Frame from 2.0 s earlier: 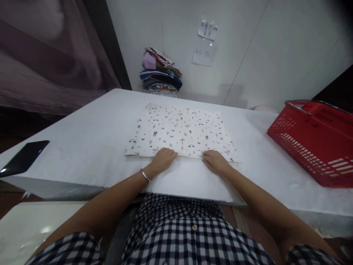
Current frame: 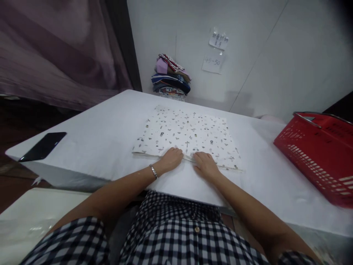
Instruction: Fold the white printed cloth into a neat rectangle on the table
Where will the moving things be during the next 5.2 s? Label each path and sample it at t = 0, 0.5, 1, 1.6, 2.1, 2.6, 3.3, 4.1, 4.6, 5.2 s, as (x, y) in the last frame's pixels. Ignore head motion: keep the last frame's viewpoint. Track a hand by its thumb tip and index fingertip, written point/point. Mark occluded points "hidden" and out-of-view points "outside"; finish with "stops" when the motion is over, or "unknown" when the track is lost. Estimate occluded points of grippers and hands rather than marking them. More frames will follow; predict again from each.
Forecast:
left hand: (180, 156)/(180, 159) (177, 156)/(176, 155) (137, 154)/(135, 150) (137, 147)/(139, 148) (136, 152)/(140, 149) (134, 153)/(136, 153) (128, 151)/(132, 149) (126, 154)/(131, 152) (133, 139)/(134, 142) (136, 138)/(131, 138)
right hand: (196, 165)/(192, 157) (186, 158)/(185, 158) (186, 158)/(185, 157) (187, 159)/(185, 157) (187, 159)/(185, 157) (187, 159)/(184, 157) (185, 159)/(183, 158) (182, 162)/(176, 160) (180, 163)/(176, 162) (178, 163)/(175, 162)

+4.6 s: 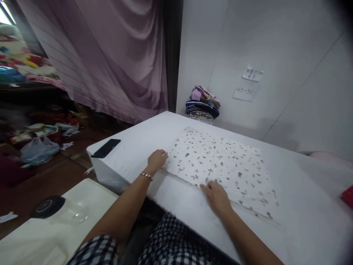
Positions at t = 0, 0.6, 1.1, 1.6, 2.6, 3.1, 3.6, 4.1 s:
white printed cloth: (219, 163) (216, 162) (208, 157) stops
left hand: (165, 154)/(164, 157) (167, 153)/(163, 152) (200, 189)/(201, 176) (205, 190)/(208, 181) (206, 191)/(208, 184) stops
right hand: (205, 189)/(200, 187) (202, 189)/(198, 186) (209, 192)/(205, 186) (293, 221)/(287, 218) (281, 216)/(288, 224) (275, 206)/(285, 214) (276, 215)/(286, 224) (275, 215)/(286, 225)

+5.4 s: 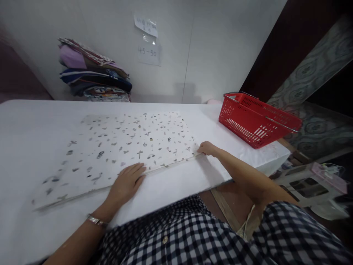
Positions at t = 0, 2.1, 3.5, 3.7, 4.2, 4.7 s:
left hand: (145, 177)/(146, 169) (145, 176)/(147, 169) (144, 177)/(146, 169) (145, 177)/(147, 169) (152, 175)/(153, 169) (176, 164)/(175, 166)

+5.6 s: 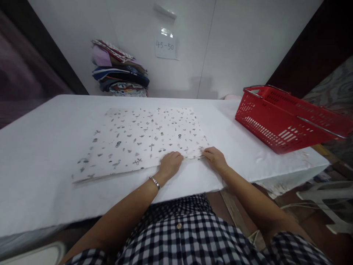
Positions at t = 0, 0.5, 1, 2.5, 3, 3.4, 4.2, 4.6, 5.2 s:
left hand: (181, 159)/(182, 161) (182, 161)/(182, 163) (182, 158)/(181, 161) (184, 159)/(184, 161) (183, 159)/(186, 160) (184, 161)/(186, 162) (190, 161)/(190, 161) (191, 161)/(192, 163) (191, 162)/(194, 161)

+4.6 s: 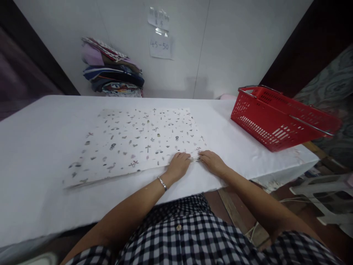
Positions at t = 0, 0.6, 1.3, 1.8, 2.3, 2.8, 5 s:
white printed cloth: (141, 138) (141, 139) (140, 139) (141, 140) (148, 138) (154, 141) (144, 138)
left hand: (188, 162)/(190, 163) (188, 162)/(191, 162) (188, 164)/(192, 162) (189, 164)/(191, 163) (190, 165)/(193, 164) (156, 177)/(153, 163) (96, 154)/(91, 149)
right hand: (201, 160)/(199, 160) (200, 160)/(196, 159) (206, 151)/(211, 154) (206, 152)/(210, 153) (208, 153)/(210, 149) (209, 154)/(211, 149) (187, 151)/(186, 142)

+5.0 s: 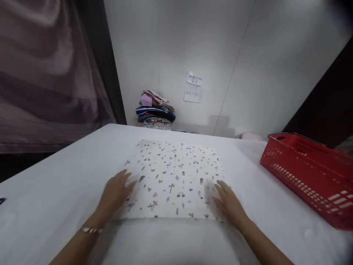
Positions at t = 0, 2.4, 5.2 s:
white printed cloth: (174, 173) (174, 180) (181, 175)
right hand: (216, 197)/(214, 185) (211, 148)/(211, 149) (214, 149)/(215, 150)

